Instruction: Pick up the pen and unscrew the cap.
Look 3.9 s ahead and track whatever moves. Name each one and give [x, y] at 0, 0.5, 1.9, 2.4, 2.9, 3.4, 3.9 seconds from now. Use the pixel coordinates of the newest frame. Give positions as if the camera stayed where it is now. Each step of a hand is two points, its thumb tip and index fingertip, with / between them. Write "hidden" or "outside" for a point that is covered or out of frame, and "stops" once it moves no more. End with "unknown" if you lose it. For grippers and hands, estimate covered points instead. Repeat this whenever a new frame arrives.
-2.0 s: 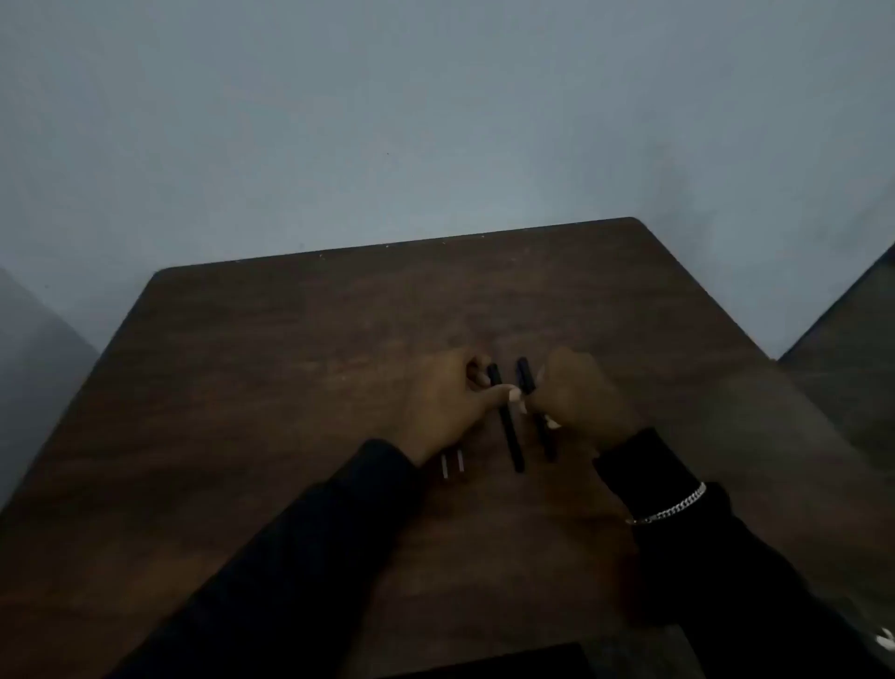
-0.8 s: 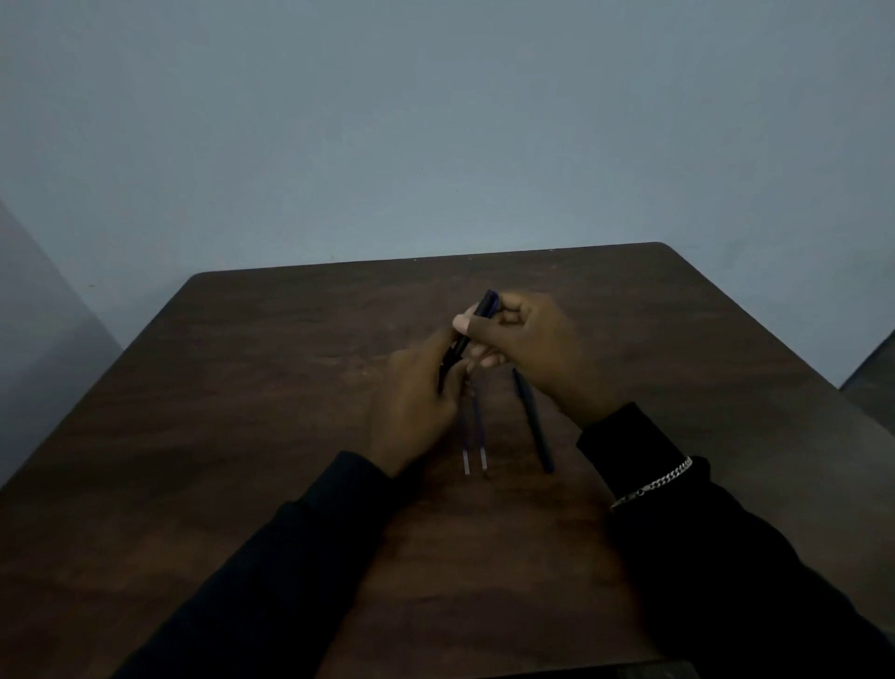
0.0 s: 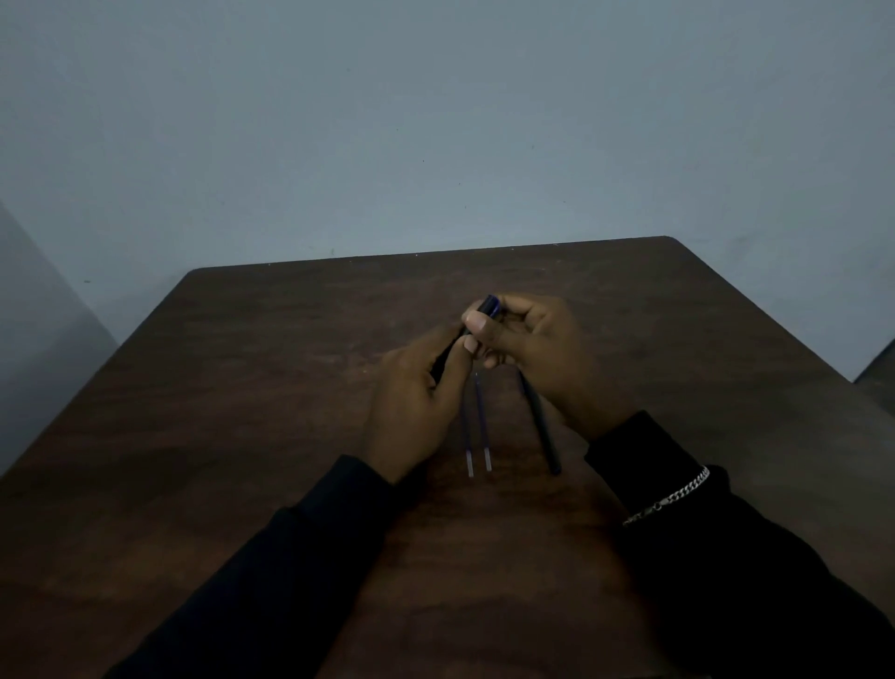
black pen cap with blue clip: [487, 309] [548, 284] [565, 377] [568, 380] hidden hidden hidden
black and blue pen tip section: hidden [473, 326] [470, 331] [473, 334] [482, 350] [479, 347] [479, 336]
left hand: [464, 336]/[484, 333] [469, 338]/[469, 352] [468, 343]/[470, 360] [466, 353]/[470, 362] [479, 360]/[486, 348] [460, 351]/[454, 372] [456, 350]/[453, 369]
right hand: [470, 318]/[465, 319] [538, 281]/[531, 287] [565, 355]/[577, 366] [529, 284]/[546, 319] [478, 319]/[500, 366] [482, 317]/[495, 359] [488, 347]/[473, 333]

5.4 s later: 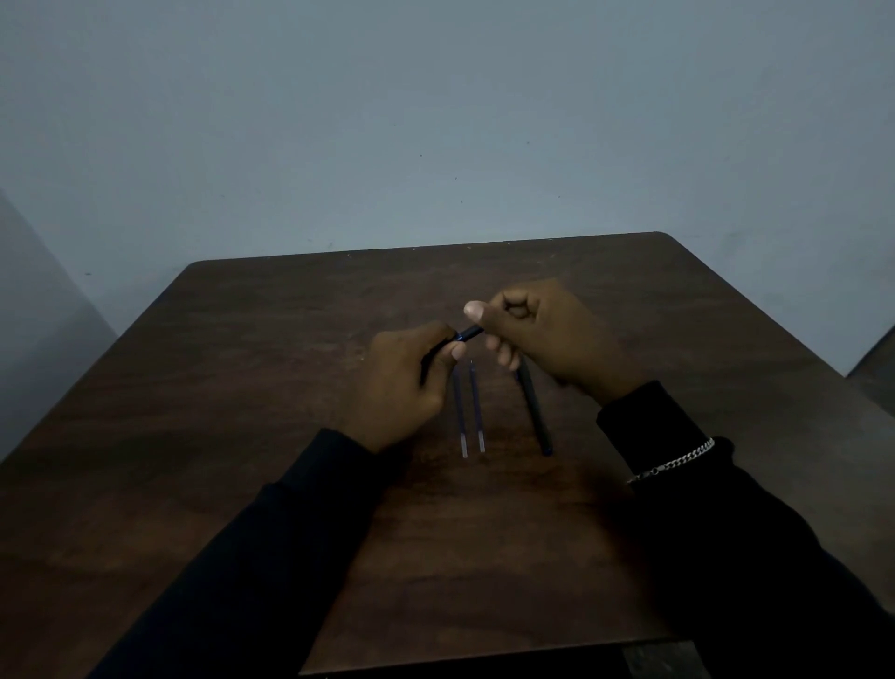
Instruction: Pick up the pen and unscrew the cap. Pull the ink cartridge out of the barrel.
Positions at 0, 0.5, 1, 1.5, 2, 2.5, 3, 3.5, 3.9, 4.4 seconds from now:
black pen barrel: [431, 357] [430, 357] [430, 358] [430, 357] [431, 356] [426, 349] [420, 347] stops
black and blue pen tip section: [473, 332] [480, 325] [479, 324] [478, 324] [472, 329] [475, 309] [523, 269] [580, 346] [576, 360] [575, 362]
left hand: [456, 339]/[453, 359] [457, 338]/[452, 359] [457, 337]/[452, 358] [454, 336]/[451, 361] [455, 335]/[452, 355] [450, 331]/[449, 343] [444, 325]/[445, 344] stops
right hand: [469, 309]/[481, 334] [471, 326]/[469, 315] [483, 340]/[469, 321] [478, 330]/[470, 324] [470, 313]/[477, 333] [476, 316]/[468, 304] [526, 269]/[515, 262] [580, 350]/[587, 347] [574, 359]/[580, 361] [568, 358]/[580, 360]

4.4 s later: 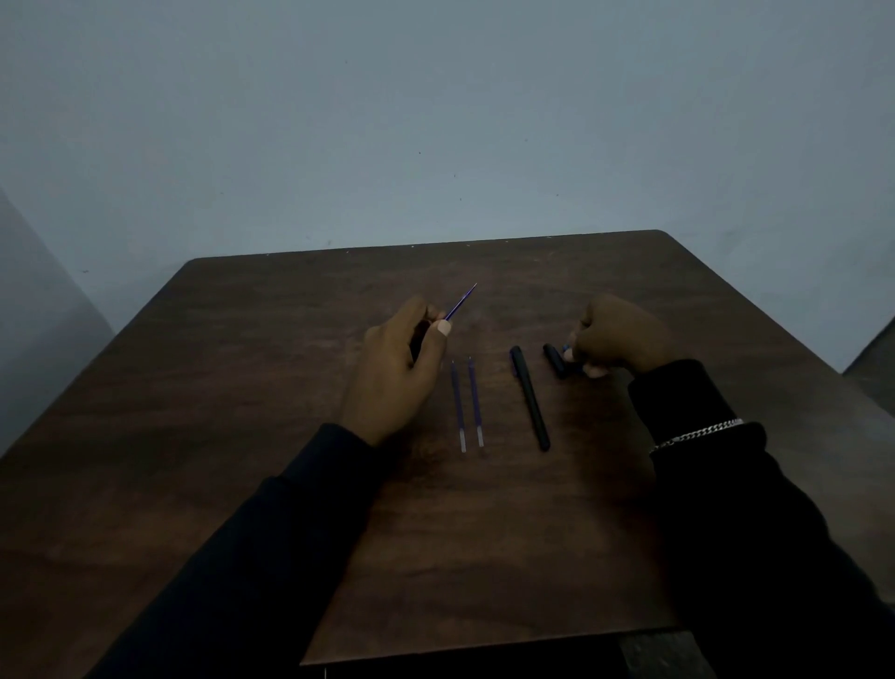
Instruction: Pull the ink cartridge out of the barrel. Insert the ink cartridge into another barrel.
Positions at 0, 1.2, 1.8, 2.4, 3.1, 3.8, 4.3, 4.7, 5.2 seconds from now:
black pen barrel: [418, 340] [419, 342] [429, 346] [423, 353] [349, 321] [334, 319] [355, 326] [374, 335] [383, 338]
blue ink cartridge: [452, 311] [446, 316] [455, 326] [465, 311] [403, 376] [334, 407] [332, 422] stops
left hand: [441, 318]/[439, 339] [442, 319]/[441, 339] [453, 329]/[457, 343] [452, 330]/[452, 346] [341, 304]/[372, 317] [320, 297]/[349, 308] [350, 303]/[377, 319] [368, 309]/[396, 328] [377, 315]/[404, 333]
right hand: [566, 354]/[578, 356] [572, 300]/[575, 316] [468, 325]/[461, 312] [495, 285]/[490, 285] [429, 351]/[432, 334] [373, 377]/[382, 366] [440, 330]/[447, 338] [473, 377]/[477, 360] [466, 374]/[472, 354]

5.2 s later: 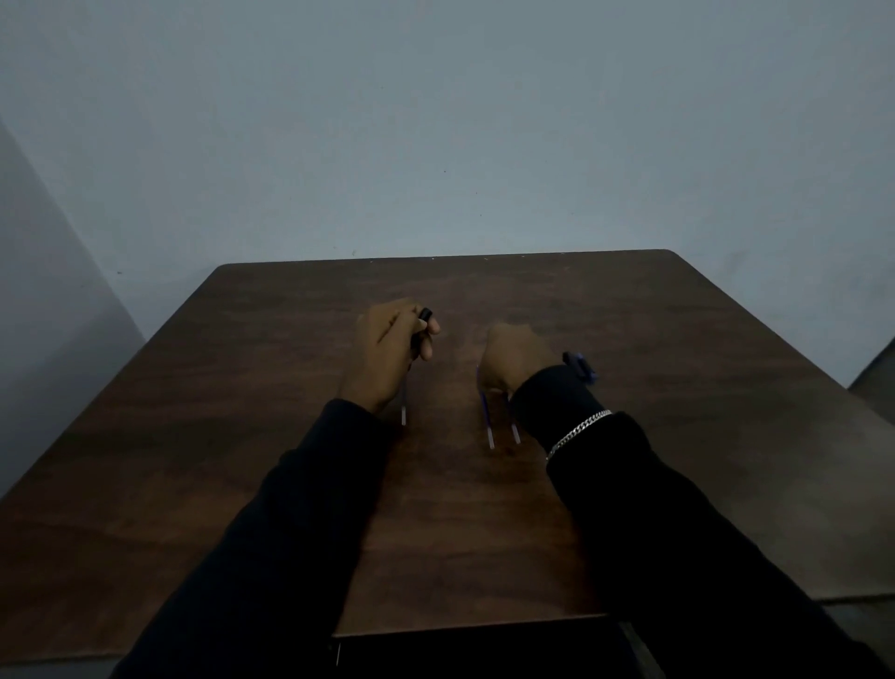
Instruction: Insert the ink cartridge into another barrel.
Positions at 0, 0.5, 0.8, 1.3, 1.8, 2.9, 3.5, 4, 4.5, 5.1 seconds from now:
black pen barrel: [418, 339] [429, 346] [435, 345] [441, 348] [444, 340] [447, 351] [449, 348] [458, 353] stops
blue ink cartridge: [509, 406] [504, 304] [512, 282] [512, 282] [474, 312] [483, 325] [489, 319] [497, 326] [502, 331] [503, 331]
left hand: [414, 317]/[437, 335] [430, 322]/[451, 335] [451, 330]/[468, 340] [459, 333]/[475, 343] [464, 328]/[480, 336] [470, 337]/[478, 351] [470, 335]/[483, 346] [478, 341]/[489, 354] [482, 344]/[495, 359] [484, 344]/[497, 360]
right hand: [492, 376]/[496, 358] [510, 285]/[505, 298] [524, 266]/[519, 271] [524, 264]/[520, 270] [477, 313]/[475, 315] [494, 305]/[490, 304] [532, 281]/[519, 286] [593, 348]/[594, 355] [597, 360]/[590, 357] [591, 362]/[596, 363]

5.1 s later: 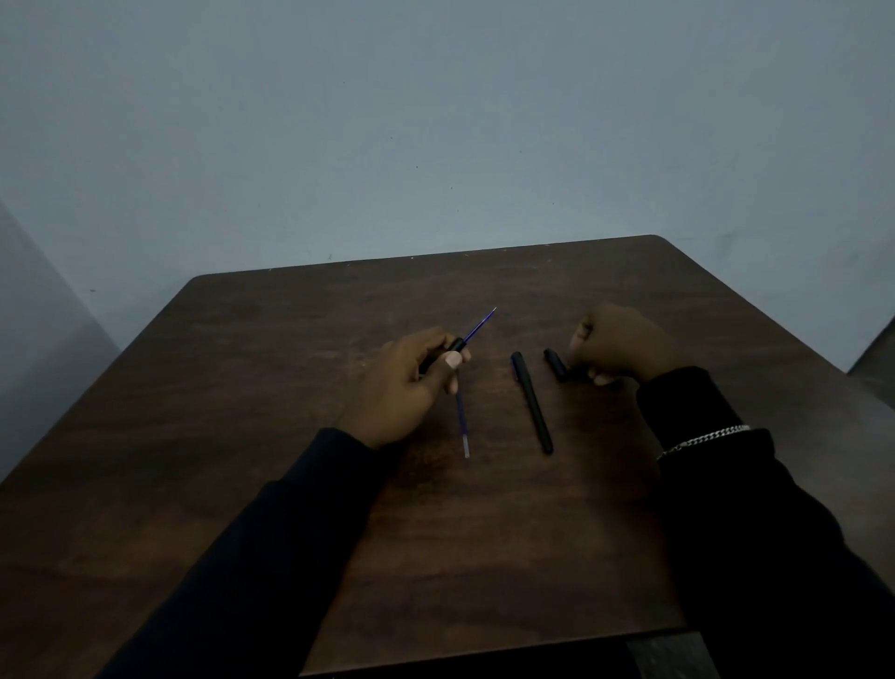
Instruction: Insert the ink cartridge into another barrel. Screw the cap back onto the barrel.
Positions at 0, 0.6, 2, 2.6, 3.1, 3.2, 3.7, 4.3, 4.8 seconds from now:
black and blue pen tip section: [578, 364] [526, 293] [485, 331] [481, 338] [477, 350] [478, 344] [476, 351] [474, 351] [484, 342]
right hand: [573, 358]/[579, 359] [530, 290]/[526, 288] [494, 329]/[490, 319] [489, 337]/[485, 329] [481, 320]/[501, 356] [481, 311]/[498, 356] [478, 325]/[499, 358] [478, 332]/[489, 350] [483, 345]/[481, 334]

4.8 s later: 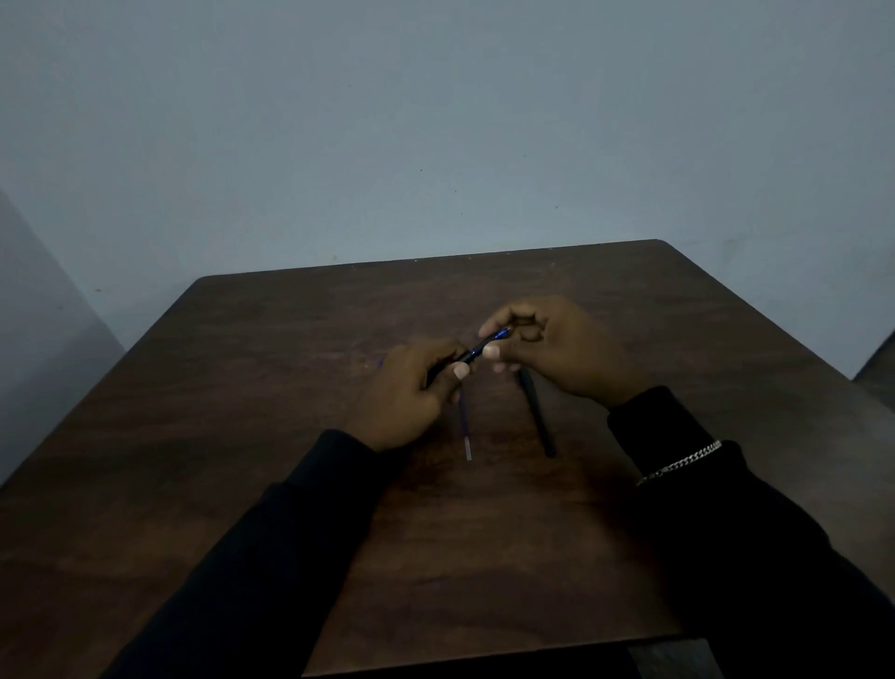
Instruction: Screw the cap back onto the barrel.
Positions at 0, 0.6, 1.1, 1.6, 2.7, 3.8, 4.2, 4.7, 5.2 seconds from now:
black pen barrel: [436, 370] [437, 369] [438, 372] [436, 372] [436, 370] [439, 371] [438, 370] [437, 366] [451, 352]
black pen cap with blue clip: hidden hidden hidden hidden hidden [554, 340] [526, 300] [491, 328] [493, 310]
left hand: [463, 362]/[466, 378] [463, 360]/[466, 376] [466, 362]/[468, 378] [465, 363]/[469, 379] [461, 359]/[468, 376] [465, 361]/[471, 376] [465, 360]/[470, 377] [461, 355]/[462, 374] [472, 342]/[483, 358]
right hand: [486, 348]/[484, 337] [489, 332]/[485, 328] [484, 324]/[506, 360] [492, 354]/[484, 344] [486, 341]/[482, 343] [550, 348]/[557, 337] [529, 296]/[532, 281] [502, 322]/[506, 311] [498, 303]/[500, 289]

